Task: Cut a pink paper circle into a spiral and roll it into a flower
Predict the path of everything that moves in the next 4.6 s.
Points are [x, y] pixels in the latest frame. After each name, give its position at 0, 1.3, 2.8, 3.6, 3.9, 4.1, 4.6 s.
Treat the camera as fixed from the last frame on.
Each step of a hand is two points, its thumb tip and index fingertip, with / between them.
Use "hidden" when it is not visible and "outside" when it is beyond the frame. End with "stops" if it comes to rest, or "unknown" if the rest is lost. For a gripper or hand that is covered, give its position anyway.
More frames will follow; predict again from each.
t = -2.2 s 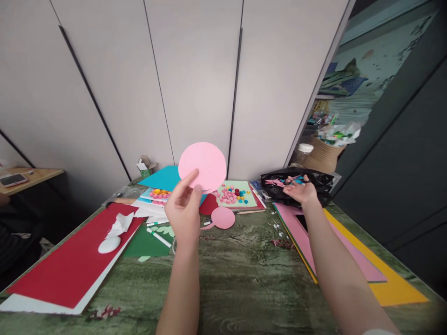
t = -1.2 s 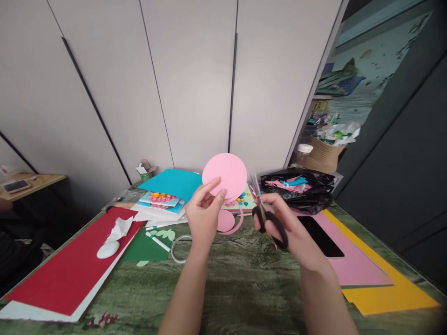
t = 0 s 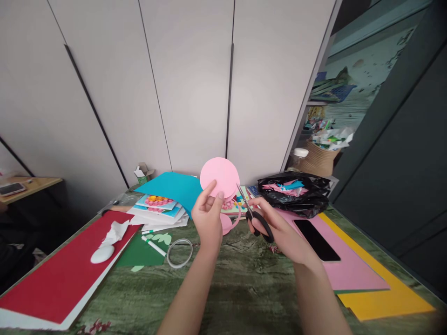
left hand: [222, 193]/[212, 181] [228, 197]/[219, 183] [227, 196]/[215, 180] [229, 198]/[220, 181] [226, 196]/[224, 186] stops
right hand: [249, 218]/[246, 211] [246, 215]/[244, 201] [244, 215]/[242, 202] [247, 213]/[245, 199] stops

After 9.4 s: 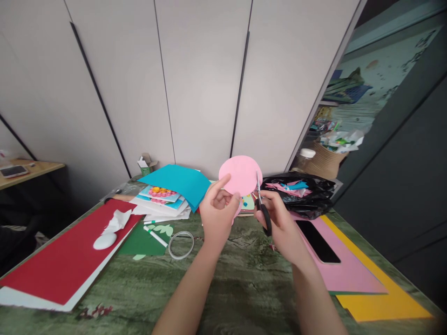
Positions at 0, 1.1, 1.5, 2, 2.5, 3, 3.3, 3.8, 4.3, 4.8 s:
left hand: [238, 193]/[228, 175] [233, 191]/[226, 175] [237, 194]/[229, 176] [236, 193]/[234, 181] [234, 192]/[227, 176] [236, 194]/[227, 175] [239, 195]/[231, 175] [236, 193]/[235, 184] [235, 192]/[228, 176] [237, 194]/[228, 176]

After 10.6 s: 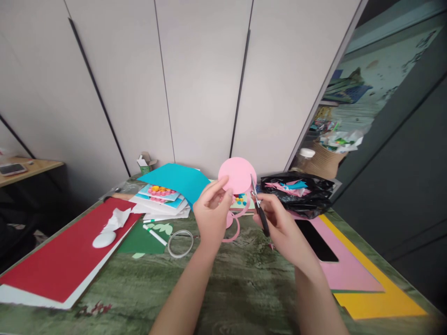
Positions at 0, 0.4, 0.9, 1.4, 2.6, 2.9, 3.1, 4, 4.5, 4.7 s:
left hand: [232, 191]/[227, 177] [237, 193]/[227, 175] [237, 194]/[233, 180] [234, 192]/[228, 177] [233, 191]/[232, 180] [233, 191]/[227, 176] [233, 191]/[222, 173] [235, 193]/[236, 186] [231, 190]/[227, 177] [233, 191]/[224, 174]

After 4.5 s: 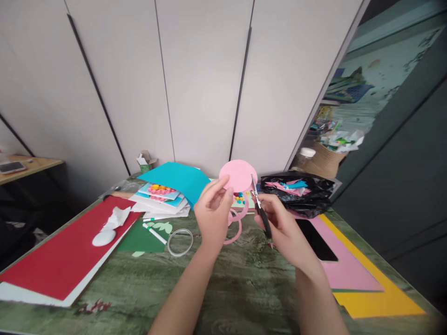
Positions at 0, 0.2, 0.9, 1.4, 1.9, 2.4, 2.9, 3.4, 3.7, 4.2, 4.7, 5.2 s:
large pink paper circle: [238, 176] [235, 176] [242, 181] [240, 179] [236, 177] [243, 182] [241, 179] [237, 177] [241, 181] [241, 180] [239, 178] [243, 184]
left hand: [232, 189]/[228, 176] [233, 190]/[224, 173] [238, 195]/[234, 178] [233, 191]/[233, 181] [236, 192]/[225, 173] [240, 196]/[236, 178] [234, 192]/[233, 180] [234, 191]/[225, 173] [237, 194]/[232, 177] [235, 193]/[235, 182] [234, 192]/[227, 175] [239, 195]/[234, 177]

